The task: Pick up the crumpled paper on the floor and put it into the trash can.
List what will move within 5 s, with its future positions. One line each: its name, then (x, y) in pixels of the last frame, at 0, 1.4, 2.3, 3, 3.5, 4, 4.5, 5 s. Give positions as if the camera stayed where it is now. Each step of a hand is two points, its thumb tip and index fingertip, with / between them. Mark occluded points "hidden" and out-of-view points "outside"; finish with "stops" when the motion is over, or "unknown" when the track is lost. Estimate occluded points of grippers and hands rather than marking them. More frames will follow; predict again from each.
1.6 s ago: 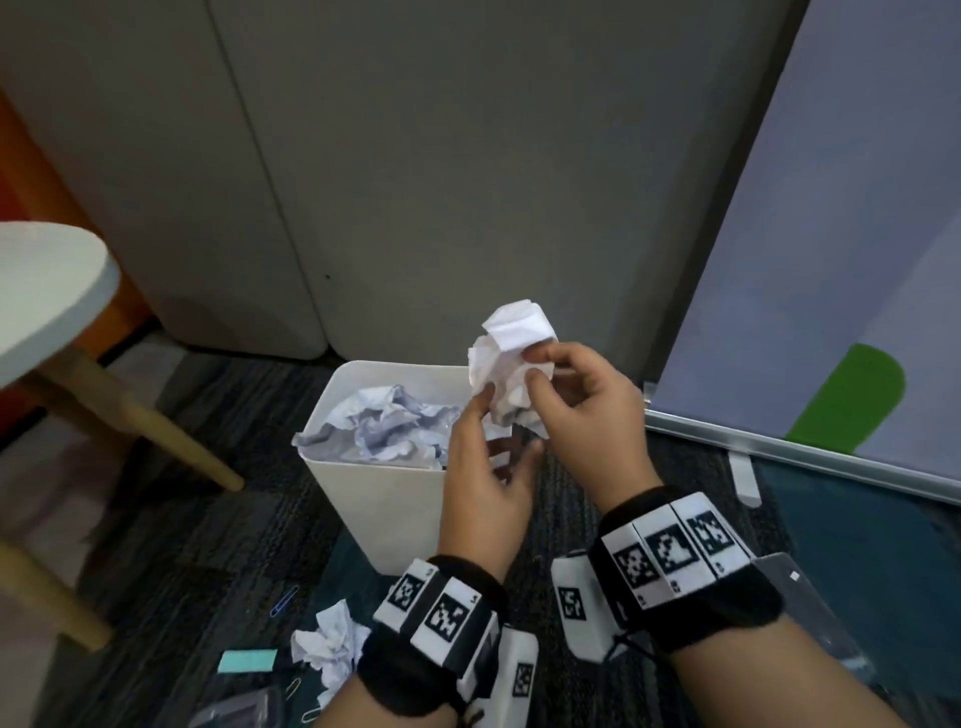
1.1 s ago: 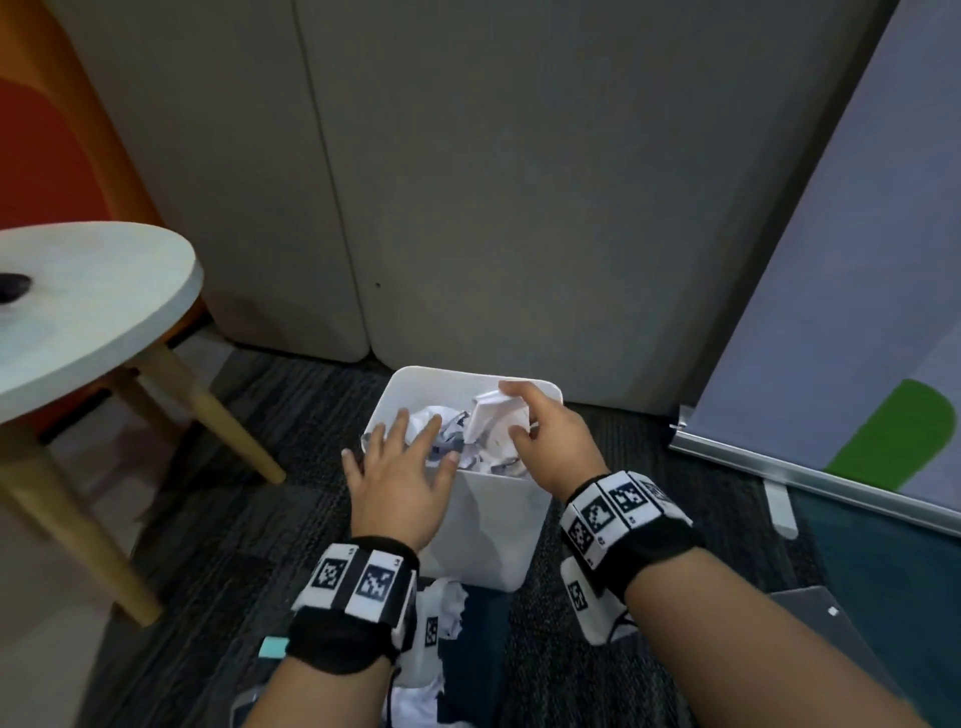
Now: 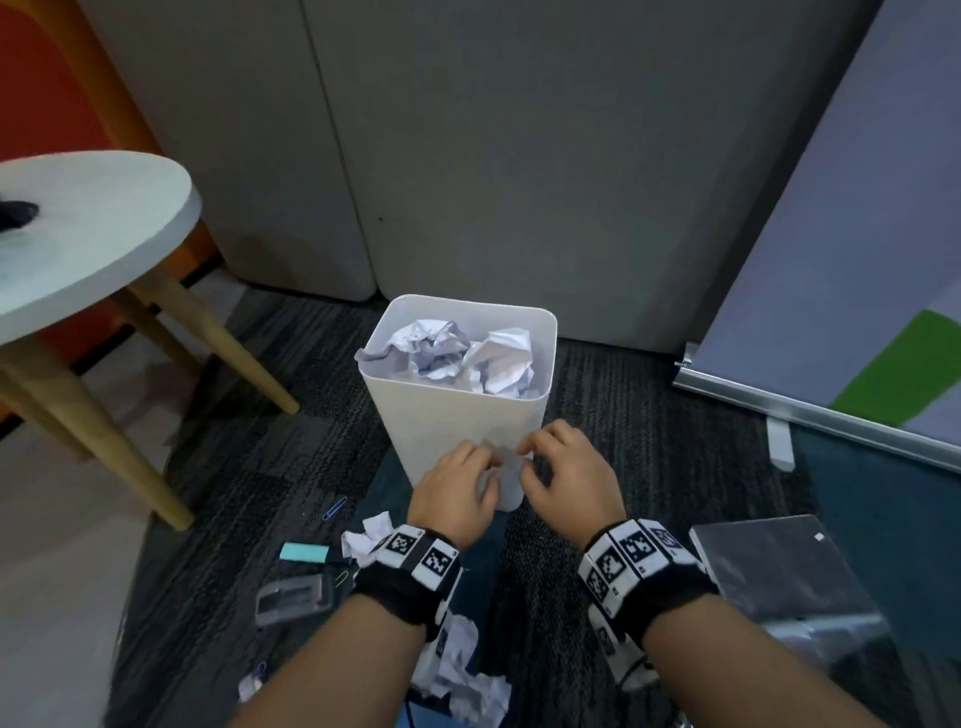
crumpled white paper: hidden (604, 487) (480, 314) (472, 366) (480, 364) (527, 352) stops
crumpled white paper: hidden hidden (455, 551) (457, 554) (468, 555) (546, 516) (639, 456) (550, 296)
left hand: (499, 472)/(501, 464) (605, 490)/(590, 473) (443, 437)/(439, 463) (436, 523)/(435, 519) (452, 552)/(448, 537) (532, 500)/(523, 494) (622, 461)/(624, 431) (468, 371)/(450, 375)
right hand: (523, 464)/(520, 456) (582, 537)/(606, 458) (510, 339)/(491, 292) (500, 378)/(491, 350) (479, 389)/(473, 357) (563, 434)/(566, 382) (641, 475)/(645, 442) (584, 320)/(568, 283)

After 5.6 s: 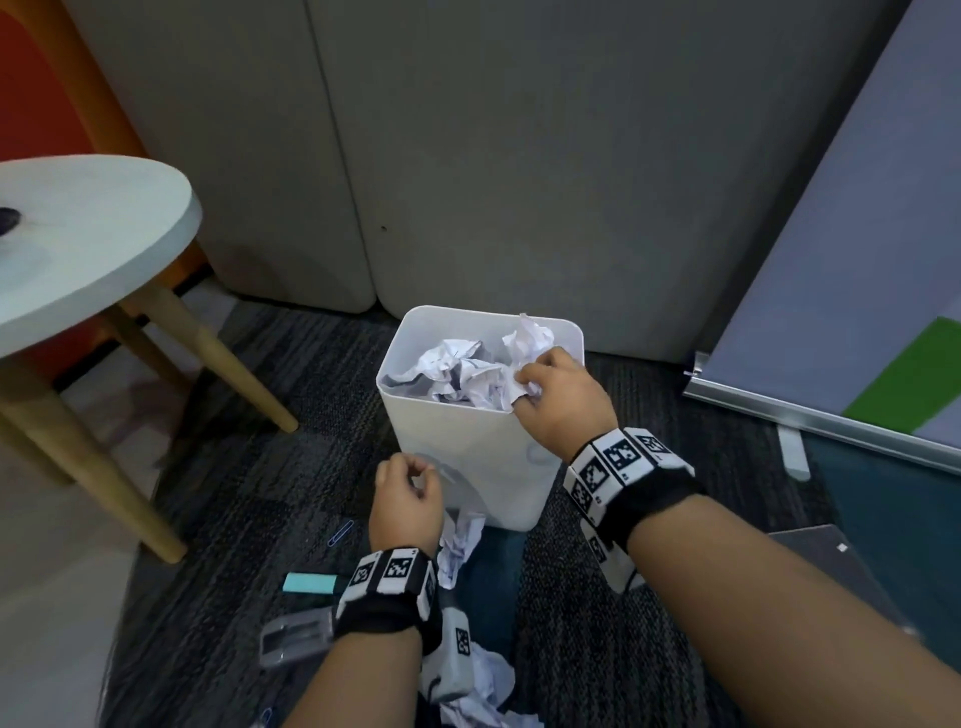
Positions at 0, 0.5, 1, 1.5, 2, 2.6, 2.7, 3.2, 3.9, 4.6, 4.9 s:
crumpled white paper: (517, 360) (521, 362) (526, 338) stops
crumpled white paper: (459, 543) (466, 533) (483, 546) (662, 502) (656, 355) (508, 374) (501, 374) (515, 374) (521, 381) stops
crumpled white paper: (488, 678) (488, 678) (488, 678) (488, 678) (488, 678) (488, 678) (488, 678) (488, 678) (488, 678) (597, 562) (613, 548)
left hand: (426, 466)/(426, 473) (476, 566)/(479, 545) (499, 576)/(499, 557) (653, 522)/(681, 510) (602, 428)/(642, 422) (493, 440)/(500, 405) (489, 440)/(495, 406) (506, 432)/(500, 398) (498, 643)/(469, 607) (610, 583)/(581, 536) (616, 552)/(610, 516)
right hand: (521, 395)/(517, 380) (533, 404)/(552, 329) (619, 445)/(615, 414) (658, 530)/(665, 458) (659, 386)/(670, 364) (525, 395)/(519, 370) (531, 401)/(512, 382) (533, 418)/(523, 375) (593, 534)/(579, 518) (601, 592)/(606, 516) (625, 554)/(621, 518)

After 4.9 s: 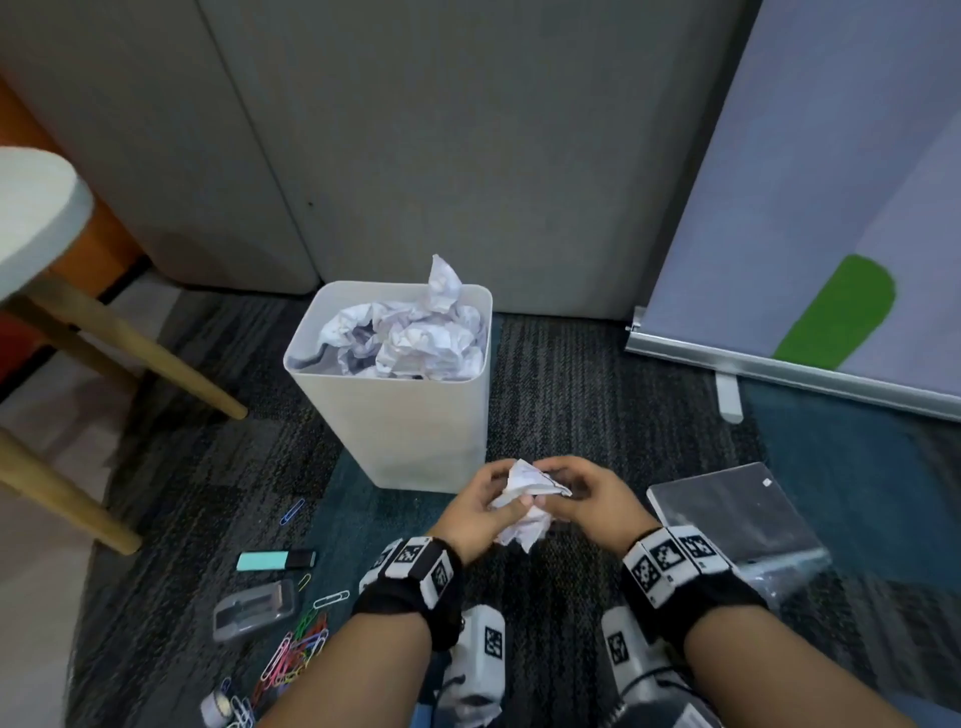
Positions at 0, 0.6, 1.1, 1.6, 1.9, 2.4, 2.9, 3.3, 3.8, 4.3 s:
crumpled white paper: (527, 501) (519, 310) (391, 305) (354, 341) (366, 348) (368, 334) stops
crumpled white paper: (456, 673) (456, 673) (456, 673) (456, 673) (456, 673) (456, 673) (475, 702) (486, 610) (523, 522) (544, 512)
left hand: (529, 505)/(525, 472) (506, 536)/(499, 537) (471, 445)/(474, 451) (395, 382)/(367, 340) (396, 379)/(391, 343) (438, 403)/(430, 387) (482, 657)/(469, 615) (473, 557)/(495, 556) (506, 483)/(517, 478) (504, 573)/(505, 562)
right hand: (536, 506)/(533, 473) (548, 298)/(545, 279) (398, 281)/(390, 274) (393, 344)/(385, 349) (409, 368)/(394, 343) (497, 389)/(478, 374) (510, 542)/(496, 533) (514, 590)/(517, 532) (513, 555)/(515, 522) (553, 537)/(539, 526)

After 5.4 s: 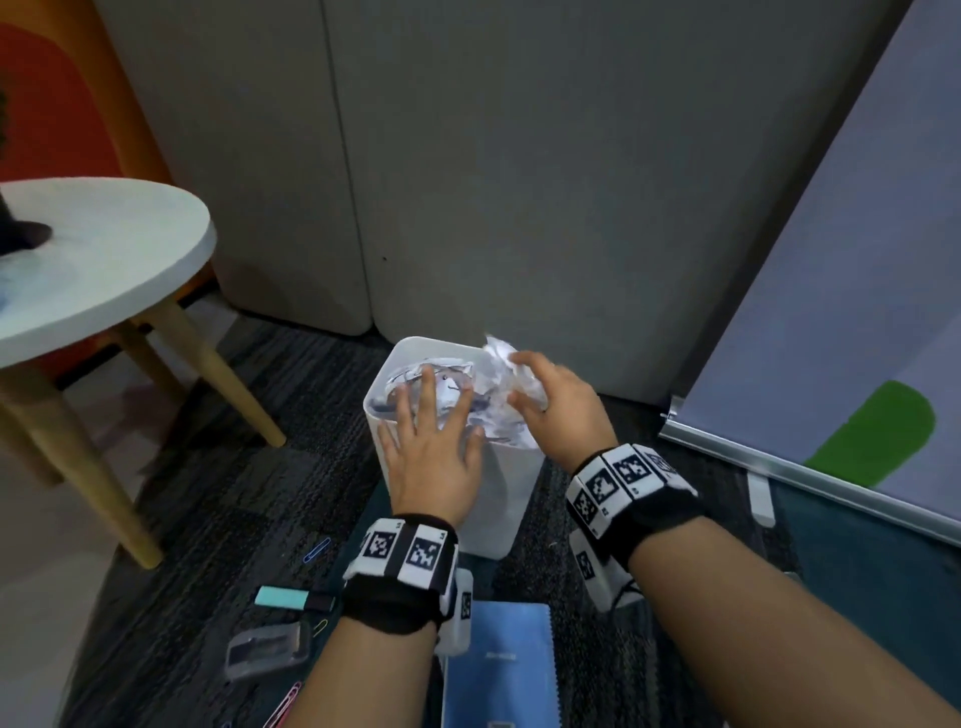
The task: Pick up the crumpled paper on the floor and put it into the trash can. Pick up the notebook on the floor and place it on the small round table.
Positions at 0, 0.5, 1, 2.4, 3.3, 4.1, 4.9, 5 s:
crumpled white paper: (510, 378) (511, 404) (501, 410) (510, 407) (510, 407) hidden hidden hidden
blue spiral journal notebook: (502, 672) (502, 672) (502, 672) (507, 689) (626, 624) (664, 630) (643, 547) (648, 527)
dark gray notebook in plastic wrap: (786, 630) (786, 630) (786, 630) (786, 630) (786, 630) (806, 632) (834, 522) (836, 487)
left hand: (479, 427)/(471, 382) (497, 430)/(495, 406) (494, 435)/(481, 394) (471, 692)/(433, 663) (568, 624)/(566, 614) (603, 628)/(607, 623) (587, 546)/(584, 541) (592, 526)/(589, 518)
right hand: (515, 394)/(514, 359) (512, 421)/(521, 446) (514, 419)/(522, 424) (544, 708)/(573, 678) (642, 647)/(638, 633) (742, 681)/(779, 711) (779, 567)/(788, 551) (789, 549)/(801, 523)

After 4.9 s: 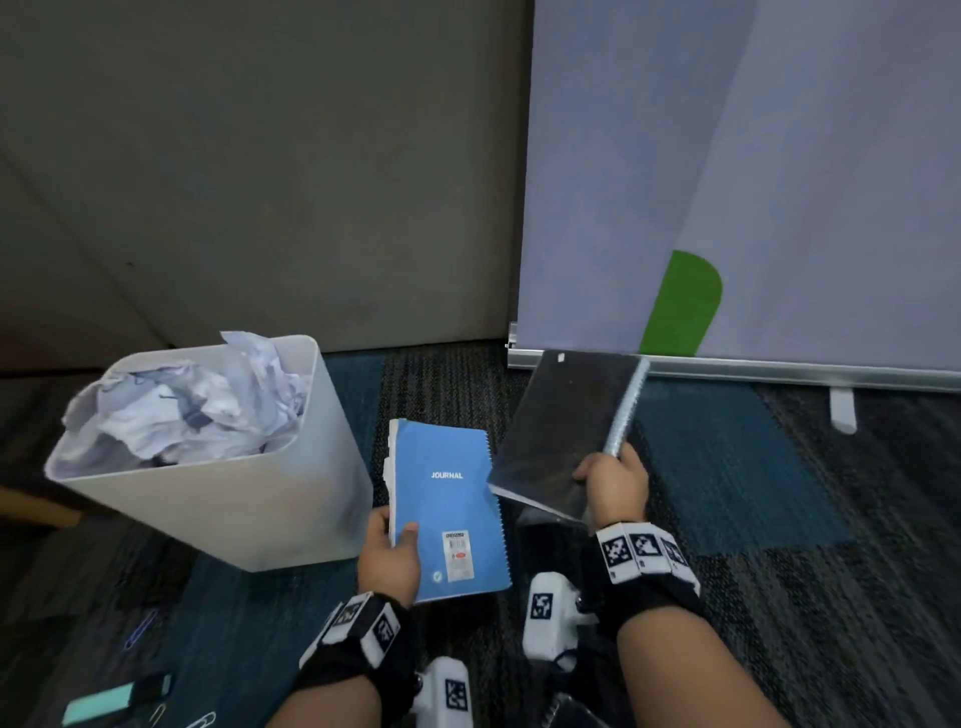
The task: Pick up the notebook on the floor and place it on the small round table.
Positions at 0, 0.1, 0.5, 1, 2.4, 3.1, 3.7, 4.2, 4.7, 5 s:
blue spiral journal notebook: (447, 507) (442, 488) (263, 225) hidden outside outside outside outside outside outside
dark gray notebook in plastic wrap: (569, 432) (541, 404) (377, 197) hidden outside outside outside outside outside outside
left hand: (409, 522)/(405, 518) (405, 501)/(401, 493) (286, 302)/(353, 331) unknown
right hand: (584, 475)/(587, 458) (577, 460)/(579, 431) (538, 337)/(507, 275) unknown

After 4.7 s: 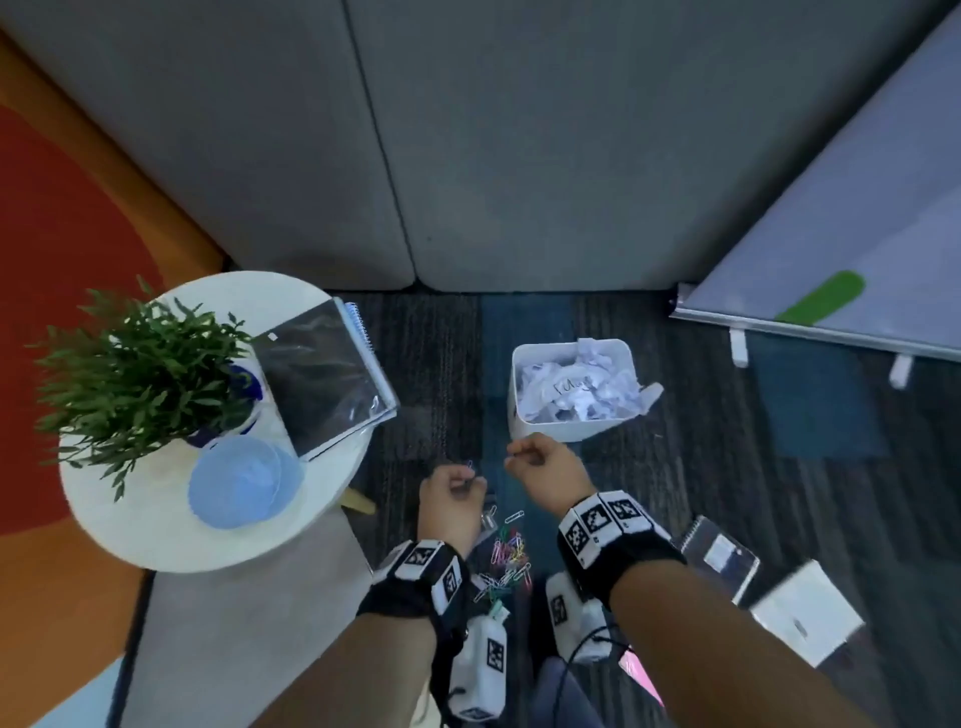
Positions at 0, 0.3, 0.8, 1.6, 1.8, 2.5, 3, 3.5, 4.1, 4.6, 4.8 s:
black spiral notebook with white label: (716, 561) (716, 561) (716, 561) (725, 575) (716, 576) (730, 566) (758, 558) (750, 542) (841, 527) (927, 416) (951, 381)
white notebook in plastic wrap: (808, 612) (808, 612) (808, 612) (808, 612) (808, 612) (815, 614) (798, 615) (790, 610) (853, 569) outside outside
left hand: (479, 479)/(473, 477) (568, 519)/(564, 517) (710, 578)/(702, 570) (696, 575)/(678, 550) (686, 579)/(662, 548) (711, 567)/(698, 550) (735, 561)/(735, 553) (731, 547)/(730, 538) (813, 531)/(813, 523) (907, 453)/(908, 444) outside
right hand: (506, 459)/(507, 453) (622, 523)/(620, 516) (781, 581)/(773, 572) (746, 596)/(743, 586) (728, 594)/(737, 578) (763, 604)/(762, 597) (780, 624)/(826, 654) (784, 625)/(809, 647) (877, 604)/(892, 592) outside outside

